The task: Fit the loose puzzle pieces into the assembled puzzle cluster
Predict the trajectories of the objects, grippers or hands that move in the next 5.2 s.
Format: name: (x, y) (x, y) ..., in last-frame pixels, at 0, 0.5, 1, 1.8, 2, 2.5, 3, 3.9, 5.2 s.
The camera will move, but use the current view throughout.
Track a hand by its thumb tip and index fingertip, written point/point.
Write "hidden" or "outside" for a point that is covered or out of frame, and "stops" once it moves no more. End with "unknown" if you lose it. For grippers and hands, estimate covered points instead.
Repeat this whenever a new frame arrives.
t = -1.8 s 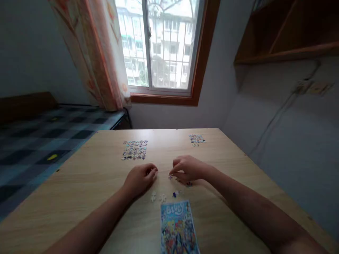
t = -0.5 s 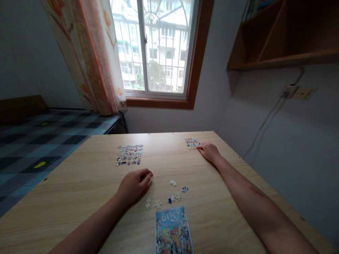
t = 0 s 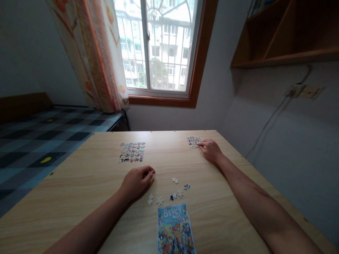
white-backed jigsaw piece: (175, 181) (174, 179) (197, 147) (206, 152) (205, 150) (201, 146) (202, 145) hidden hidden
blue patterned jigsaw piece: (186, 187) (186, 187) (186, 187) (186, 187) (186, 187) (186, 187) (186, 187) (202, 166) (205, 146)
right hand: (199, 146)/(197, 146) (176, 183)/(171, 182) (194, 150)/(192, 152) (207, 152)/(206, 153) (206, 151)/(204, 152) (203, 147)/(200, 147) (204, 145)/(201, 145) (201, 171)/(204, 170) (205, 146)/(208, 149)

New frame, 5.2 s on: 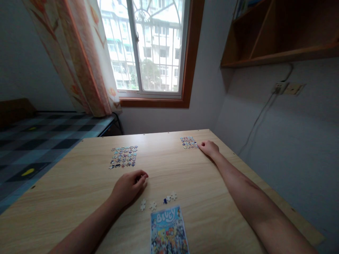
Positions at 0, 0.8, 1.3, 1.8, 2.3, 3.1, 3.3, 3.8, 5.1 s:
white-backed blue jigsaw piece: (174, 196) (174, 196) (177, 182) (188, 153) (189, 157) (185, 157) stops
dark blue and white jigsaw piece: (167, 200) (167, 200) (167, 200) (167, 200) (167, 200) (171, 189) (184, 178) (197, 155) hidden
white-backed jigsaw piece: (143, 205) (143, 205) (143, 205) (143, 201) (149, 189) (151, 187) (149, 187) (146, 187) (145, 186)
left hand: (145, 178)/(147, 180) (146, 179)/(148, 181) (147, 198)/(146, 197) (142, 204)/(144, 199) (148, 192)/(149, 188) (147, 188)/(147, 190) (145, 189)/(146, 191) (146, 188)/(148, 191) (148, 188)/(150, 190)
right hand: (198, 146)/(202, 148) (168, 192)/(165, 191) (182, 189)/(177, 186) (191, 154)/(186, 155) (191, 158)/(187, 156) (176, 193)/(175, 195) (183, 181)/(188, 181) (199, 155)/(198, 157) (191, 155)/(187, 152)

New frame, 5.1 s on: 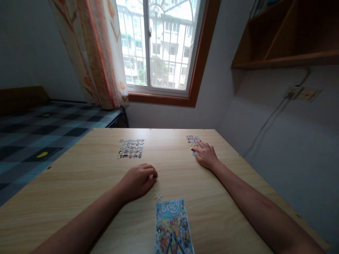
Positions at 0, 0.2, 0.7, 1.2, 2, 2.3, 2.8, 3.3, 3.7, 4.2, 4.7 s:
white-backed jigsaw piece: (151, 176) (152, 177) (151, 177) (151, 177) (157, 174) (157, 174) (161, 177) (180, 167) (201, 152) (199, 149) (198, 148)
white-backed pink jigsaw piece: (158, 196) (158, 196) (158, 196) (158, 196) (158, 196) (158, 196) (158, 196) (158, 196) (159, 194) (161, 193) (159, 188)
left hand: (153, 178)/(155, 181) (154, 179)/(156, 182) (154, 178)/(157, 181) (154, 178)/(157, 181) (155, 177)/(159, 178) (152, 173)/(155, 174) (154, 177)/(160, 180) (157, 192)/(159, 191) (155, 193)/(159, 195) (158, 196)/(163, 192) (156, 189)/(159, 189)
right hand: (196, 153)/(192, 149) (196, 153)/(192, 148) (198, 151)/(194, 149) (198, 152)/(197, 153) (198, 149)/(196, 148) (199, 149)/(196, 148) (173, 176)/(168, 172) (182, 168)/(182, 170) (203, 154)/(201, 155) (201, 150)/(199, 150) (201, 150)/(199, 149)

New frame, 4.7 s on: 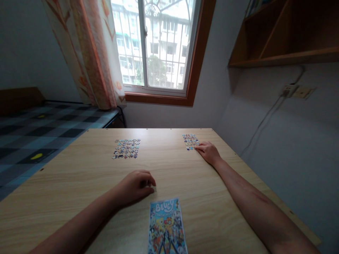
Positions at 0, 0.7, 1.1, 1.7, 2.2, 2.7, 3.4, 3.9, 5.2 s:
white-backed pink jigsaw piece: (154, 188) (158, 179) (160, 181) (199, 156) (202, 151) (199, 148) stops
left hand: (150, 189)/(153, 190) (155, 180)/(155, 183) (156, 181)/(157, 185) (153, 178)/(151, 181) (152, 180)/(151, 183) (153, 180)/(151, 184) (153, 175)/(141, 184) (153, 176)/(146, 184) (156, 171)/(151, 178)
right hand: (197, 149)/(195, 149) (162, 182)/(160, 176) (161, 186)/(160, 180) (200, 156)/(200, 157) (203, 152)/(201, 152) (200, 149)/(198, 149) (203, 147)/(200, 146) (204, 151)/(203, 149) (180, 160)/(180, 159)

